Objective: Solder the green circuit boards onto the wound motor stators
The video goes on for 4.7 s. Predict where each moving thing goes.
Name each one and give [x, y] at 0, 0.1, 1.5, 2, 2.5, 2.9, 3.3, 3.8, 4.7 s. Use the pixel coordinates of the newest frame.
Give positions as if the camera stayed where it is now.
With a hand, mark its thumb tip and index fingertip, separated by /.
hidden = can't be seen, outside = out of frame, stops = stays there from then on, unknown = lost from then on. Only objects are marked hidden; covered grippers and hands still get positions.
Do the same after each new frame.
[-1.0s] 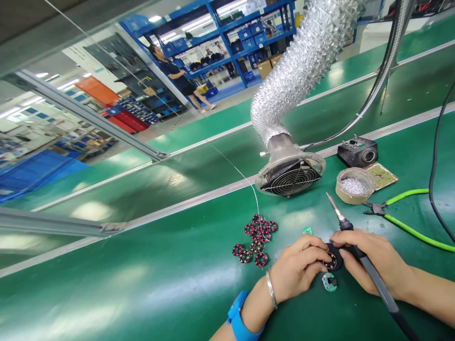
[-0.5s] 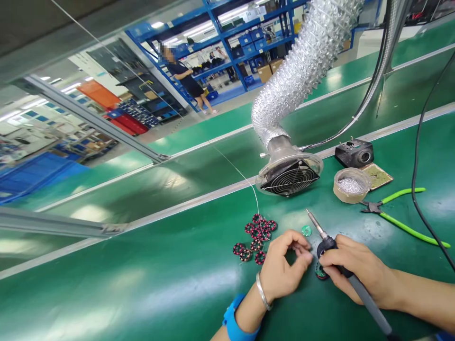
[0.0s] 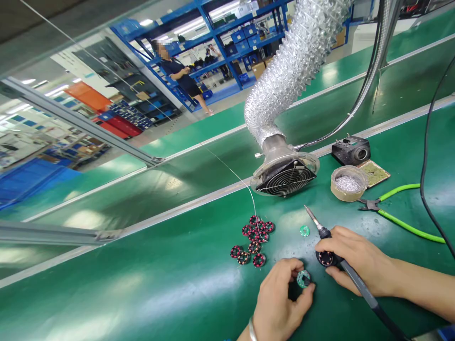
soldering iron: [345, 265] [346, 265] [347, 262] [358, 252] [359, 253] [352, 236] [363, 242] [362, 240] [394, 247]
round green circuit board: [304, 230] [304, 230] [314, 250] [326, 243] [331, 248] [332, 229] [331, 229] stops
solder wire: [232, 170] [232, 170] [232, 170] [232, 170] [232, 170] [232, 171] [217, 191] [225, 195] [222, 193]
left hand: [306, 285]/[306, 272] [305, 292]/[301, 273] [307, 248]/[313, 262] [313, 252]/[316, 260] [302, 259]/[307, 263] [265, 241]/[271, 244] [301, 240]/[300, 226] [317, 233]/[319, 236] [315, 239]/[319, 241]
right hand: [336, 264]/[319, 256] [335, 263]/[319, 254] [322, 250]/[313, 246] [339, 247]/[327, 247] [341, 251]/[328, 246] [340, 231]/[327, 227] [336, 237]/[330, 227] [342, 229]/[333, 229] [371, 247]/[360, 236]

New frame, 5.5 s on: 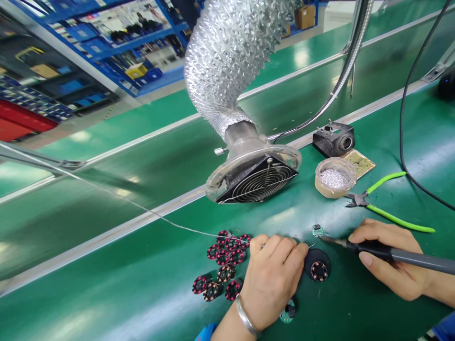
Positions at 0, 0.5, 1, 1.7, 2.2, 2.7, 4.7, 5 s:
soldering iron: [390, 254] [392, 254] [390, 252] [395, 253] [371, 252] [346, 246] hidden [341, 276]
round green circuit board: [318, 230] [318, 230] [318, 230] [318, 230] [318, 230] hidden hidden [319, 275]
solder wire: [161, 217] [161, 217] [161, 216] [158, 219] [173, 214] stops
left hand: [303, 252]/[307, 249] [303, 252]/[308, 249] [304, 251]/[309, 248] [299, 247]/[303, 247] [303, 282]/[312, 265] [321, 282]/[326, 281] [318, 281]/[313, 272] [309, 285]/[308, 286]
right hand: [364, 254]/[354, 247] [365, 253]/[356, 246] [362, 253]/[354, 246] [367, 252]/[357, 243] [349, 240]/[333, 241] [334, 234]/[321, 240] unknown

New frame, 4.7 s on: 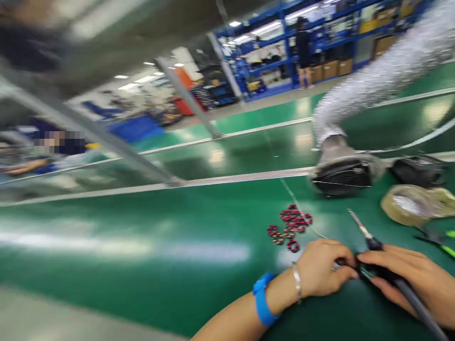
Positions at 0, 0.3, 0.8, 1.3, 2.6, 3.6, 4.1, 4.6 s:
soldering iron: hidden [397, 279] [393, 279] [401, 286] outside [415, 285] [398, 283] [407, 294]
round black holder disc: [360, 267] [365, 270] hidden hidden [370, 263] stops
left hand: [364, 280]/[361, 271] [355, 277]/[355, 277] [361, 273]/[360, 275] [357, 274]/[362, 277] [361, 270]/[361, 276] [360, 270]/[360, 276] unknown

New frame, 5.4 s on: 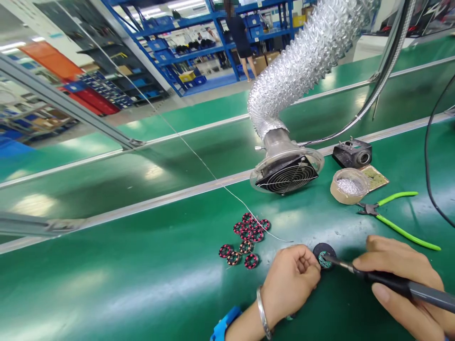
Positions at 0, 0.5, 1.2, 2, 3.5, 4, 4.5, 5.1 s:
soldering iron: [398, 284] [390, 290] [395, 284] [353, 263] [342, 264] [347, 264] [350, 271] [354, 280]
left hand: [313, 274]/[317, 274] [313, 272]/[317, 274] [315, 271]/[317, 274] [326, 281]/[320, 257] unknown
right hand: [376, 287]/[354, 272] [370, 287]/[356, 285] [384, 286]/[363, 277] [336, 263]/[324, 255] [334, 270]/[320, 252] [338, 270]/[323, 258] unknown

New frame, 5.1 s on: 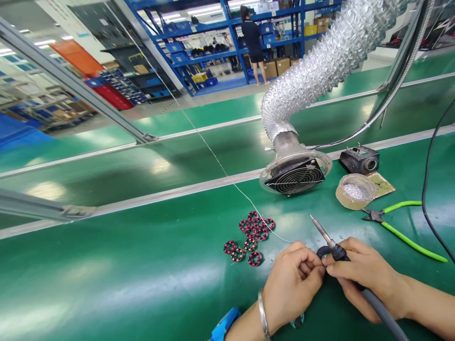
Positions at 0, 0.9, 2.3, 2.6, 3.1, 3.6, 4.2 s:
soldering iron: [358, 284] [391, 283] [367, 271] [356, 271] [363, 270] [355, 269] [356, 263]
round black holder disc: [324, 253] [324, 253] [324, 253] [324, 253] [324, 253] [327, 258] [330, 265]
left hand: [319, 270]/[323, 273] [316, 271]/[320, 277] [317, 271]/[322, 277] [320, 271]/[322, 268] [323, 268]/[329, 270] [321, 272]/[329, 265] [322, 274]/[313, 269]
right hand: [343, 279]/[328, 277] [371, 279]/[357, 280] [348, 266]/[333, 254] [338, 268]/[324, 260] [340, 268]/[330, 258] [335, 268]/[323, 259] [338, 265]/[327, 252]

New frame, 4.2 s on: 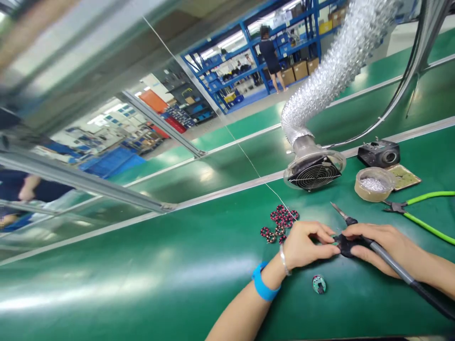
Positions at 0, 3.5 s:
soldering iron: [372, 245] [412, 163]
right hand: [354, 247]/[343, 236] [407, 296]/[396, 291]

